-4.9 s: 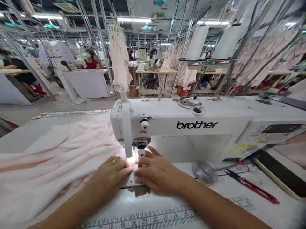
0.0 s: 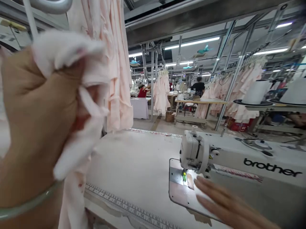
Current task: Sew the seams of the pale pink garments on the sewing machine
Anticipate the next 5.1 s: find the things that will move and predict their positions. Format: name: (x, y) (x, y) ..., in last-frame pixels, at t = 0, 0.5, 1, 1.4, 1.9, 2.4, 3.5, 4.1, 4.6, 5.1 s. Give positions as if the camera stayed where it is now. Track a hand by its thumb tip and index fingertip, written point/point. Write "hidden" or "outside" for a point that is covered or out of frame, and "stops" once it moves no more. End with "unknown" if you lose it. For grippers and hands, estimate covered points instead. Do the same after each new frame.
pale pink ruffled yoke piece: hidden (186, 196) (143, 198) (145, 190) (156, 188) (154, 184) (158, 181) (162, 170) (159, 171) (159, 169)

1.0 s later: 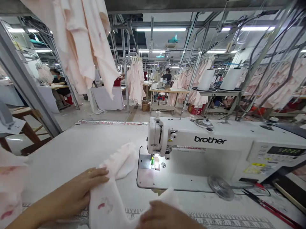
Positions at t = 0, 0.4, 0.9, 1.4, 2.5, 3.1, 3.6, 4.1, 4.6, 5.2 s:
pale pink ruffled yoke piece: (109, 194) (109, 186) (122, 180) (120, 177) (125, 171) (129, 160) (126, 161) (126, 160) (124, 161) (127, 157)
left hand: (94, 184)/(109, 177) (124, 155)/(123, 154) (127, 148)/(125, 151) (133, 157)/(137, 149) (142, 179)/(153, 172) (142, 168)/(153, 164) (144, 171)/(156, 169) (148, 172)/(154, 171) (150, 171)/(156, 175) (147, 170)/(157, 169)

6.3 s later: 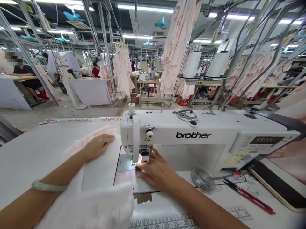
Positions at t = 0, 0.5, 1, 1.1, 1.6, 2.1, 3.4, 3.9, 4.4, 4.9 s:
pale pink ruffled yoke piece: (79, 184) (73, 184) (78, 180) (78, 178) (81, 180) (80, 175) (85, 170) (85, 171) (86, 171) (82, 186)
left hand: (111, 144)/(117, 145) (122, 180)/(118, 177) (128, 168)/(124, 172) (128, 167)/(125, 173) (116, 184)/(134, 177) (123, 178)/(135, 170) (123, 169)/(135, 167) (124, 170)/(135, 169) (121, 168)/(134, 164) unknown
right hand: (138, 175)/(137, 169) (134, 188)/(131, 183) (134, 190)/(138, 188) (135, 185)/(134, 181) (135, 185)/(133, 179) (137, 178)/(136, 175) (137, 178)/(137, 171) (136, 180)/(139, 174) (135, 180)/(136, 175) (125, 214)/(124, 194)

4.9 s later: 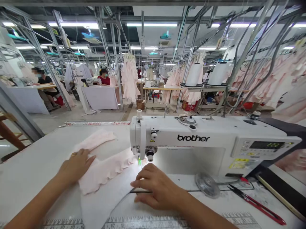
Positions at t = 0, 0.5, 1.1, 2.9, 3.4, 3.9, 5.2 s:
pale pink ruffled yoke piece: (100, 175) (103, 187) (101, 187) (123, 184) (123, 184) hidden hidden
pale pink garment body: hidden hidden hidden (43, 197) (42, 228) (87, 191) (99, 168)
right hand: (133, 205)/(131, 189) (130, 212)/(126, 192) (139, 184)/(138, 177) outside/(87, 227) outside/(99, 197) unknown

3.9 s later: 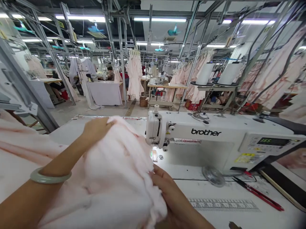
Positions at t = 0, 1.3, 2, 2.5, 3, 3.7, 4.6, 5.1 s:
pale pink garment body: (108, 175) (118, 156) (112, 158) (111, 160) (113, 157) (113, 157) (118, 164) (115, 160)

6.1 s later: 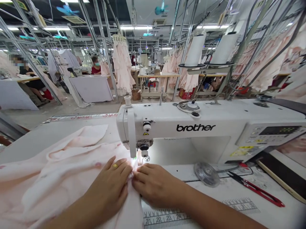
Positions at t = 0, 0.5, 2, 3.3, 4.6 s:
pale pink garment body: (72, 175) (73, 173) (76, 175) (80, 172) (83, 169)
left hand: (122, 182)/(132, 175) (114, 167)/(121, 172) (123, 173)/(129, 172) (124, 187)/(137, 186) (127, 173)/(136, 173)
right hand: (139, 188)/(140, 189) (137, 173)/(137, 172) (138, 181)/(135, 180) (141, 194)/(147, 197) (141, 177)/(145, 177)

